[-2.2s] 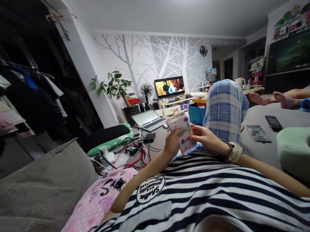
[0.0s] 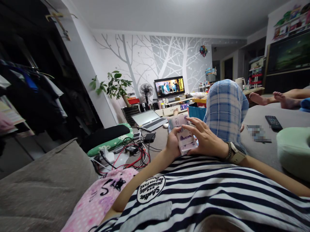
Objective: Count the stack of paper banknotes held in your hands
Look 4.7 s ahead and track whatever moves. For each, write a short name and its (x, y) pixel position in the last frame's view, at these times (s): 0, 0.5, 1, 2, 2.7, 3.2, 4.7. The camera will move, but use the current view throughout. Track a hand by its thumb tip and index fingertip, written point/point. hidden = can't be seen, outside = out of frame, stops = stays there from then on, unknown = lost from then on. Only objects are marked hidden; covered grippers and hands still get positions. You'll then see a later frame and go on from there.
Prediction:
left hand: (181, 127)/(186, 125) (182, 128)/(186, 125) (183, 128)/(187, 126) (187, 130)/(191, 128) unknown
right hand: (187, 152)/(180, 126) (186, 153)/(180, 125) (186, 154)/(179, 129) (183, 143)/(178, 121) (187, 128)/(179, 118) (188, 127)/(188, 114) (182, 133)/(181, 118)

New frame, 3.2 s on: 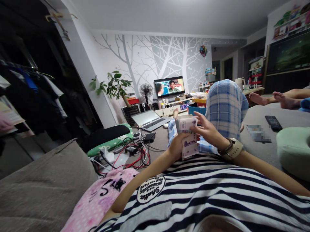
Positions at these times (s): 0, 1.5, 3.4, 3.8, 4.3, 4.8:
stack of paper banknotes: (188, 137) (183, 131) (194, 127) (197, 130) (199, 131) (197, 126)
left hand: (189, 134)/(194, 131) (184, 127)/(183, 124) (193, 130)/(185, 122) (195, 135)/(193, 123) (199, 135)/(197, 134) (200, 137)/(196, 142)
right hand: (188, 127)/(188, 114) (182, 133)/(181, 118) (199, 130)/(196, 131) (201, 131)/(197, 130) (196, 132)/(196, 131) (196, 126)/(194, 128)

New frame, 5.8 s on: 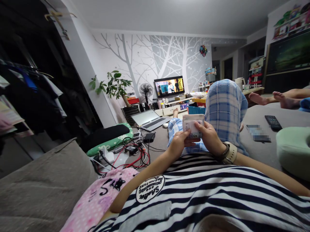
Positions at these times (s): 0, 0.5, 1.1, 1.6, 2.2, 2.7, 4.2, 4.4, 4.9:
stack of paper banknotes: (193, 127) (185, 126) (186, 127) (185, 128) (187, 131) stops
left hand: (192, 128)/(195, 133) (183, 126)/(187, 127) (182, 127)/(187, 127) (183, 127)/(186, 124) (186, 127)/(187, 123) (184, 125)/(187, 124) (184, 125)/(189, 123) (186, 127)/(188, 123) (183, 124)/(188, 122)
right hand: (194, 122)/(190, 123) (191, 125)/(198, 129) (190, 125)/(197, 132) (191, 129)/(192, 133) (193, 125)/(196, 131) (191, 127)/(196, 134) (195, 127)/(196, 137) (192, 126)/(196, 129) (191, 126)/(196, 133)

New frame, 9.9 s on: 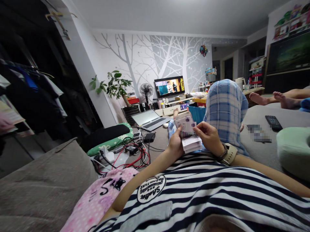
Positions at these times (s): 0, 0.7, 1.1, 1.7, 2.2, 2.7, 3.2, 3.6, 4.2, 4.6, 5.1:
left hand: (184, 123)/(189, 121) (184, 121)/(189, 120) (186, 123)/(191, 124) (191, 126)/(193, 127) (189, 125)/(193, 124) (186, 125)/(187, 123) (185, 124)/(188, 122) (185, 123)/(190, 123) (185, 123)/(190, 122) (186, 128)/(188, 123) (185, 124)/(190, 122)
right hand: (192, 127)/(196, 133) (192, 128)/(192, 134) (191, 127)/(195, 122) (193, 125)/(197, 128) (193, 125)/(195, 128) (191, 125)/(198, 130) (191, 126)/(198, 133) (191, 129)/(192, 133) (193, 128)/(195, 136) (192, 126)/(198, 130) (193, 126)/(198, 133)

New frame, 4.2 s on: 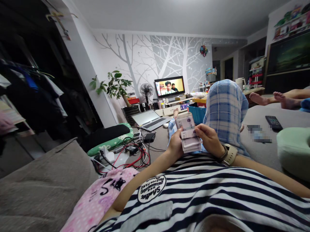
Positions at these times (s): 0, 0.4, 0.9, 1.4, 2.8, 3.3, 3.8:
right hand: (193, 128)/(195, 136) (192, 126)/(198, 130) (193, 126)/(198, 133) (192, 128)/(196, 134) (192, 125)/(200, 131) (193, 125)/(199, 133) (193, 126)/(196, 132)

